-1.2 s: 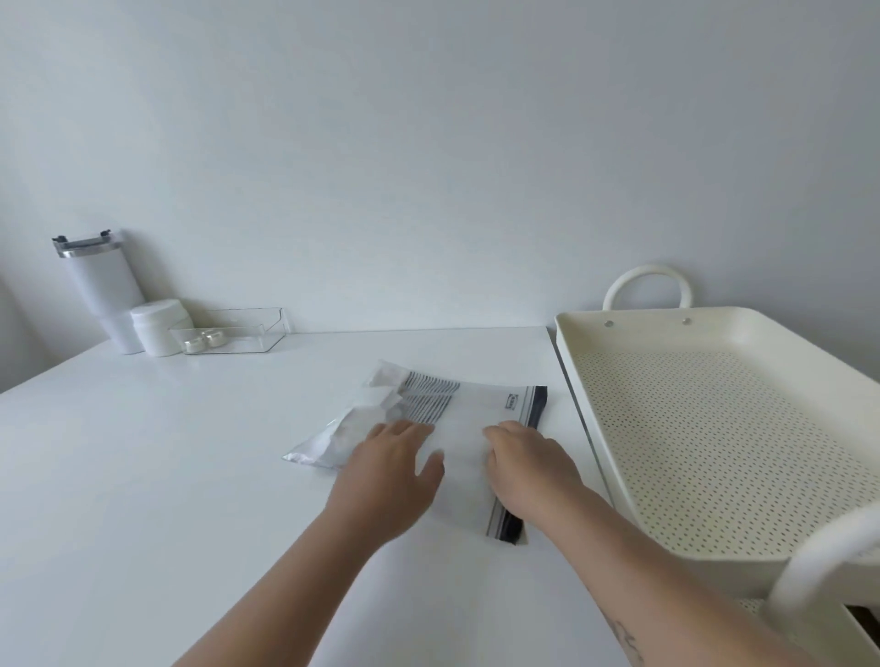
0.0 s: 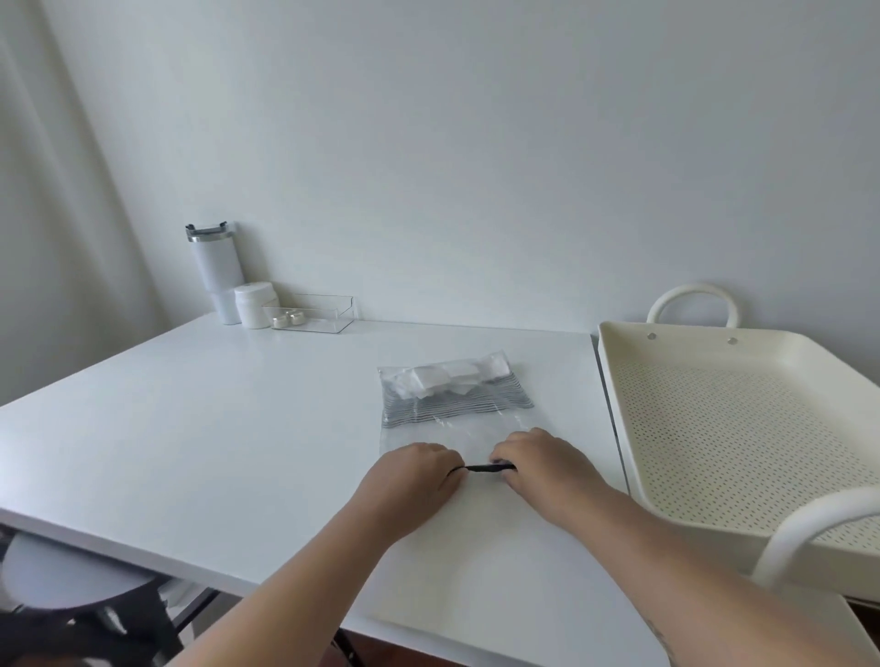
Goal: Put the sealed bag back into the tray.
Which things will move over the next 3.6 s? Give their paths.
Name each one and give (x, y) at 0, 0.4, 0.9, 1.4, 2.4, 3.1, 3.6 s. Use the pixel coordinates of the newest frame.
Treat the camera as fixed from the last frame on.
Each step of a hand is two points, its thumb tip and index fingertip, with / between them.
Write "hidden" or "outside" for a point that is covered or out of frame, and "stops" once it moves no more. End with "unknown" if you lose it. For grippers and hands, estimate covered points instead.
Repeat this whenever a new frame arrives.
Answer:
clear striped IKEA zip bag: (458, 415) (454, 385) (431, 325) (585, 260) (772, 324) (748, 387) (747, 413)
left hand: (460, 464)/(455, 472) (434, 368)/(435, 374) (402, 213)/(400, 214) (563, 154)/(559, 161) (752, 230)/(753, 232) (736, 414)/(733, 413) (737, 470)/(741, 465)
right hand: (507, 462)/(491, 461) (484, 357)/(482, 365) (458, 212)/(456, 213) (630, 151)/(629, 156) (823, 232)/(821, 229) (794, 422)/(788, 420) (802, 489)/(781, 488)

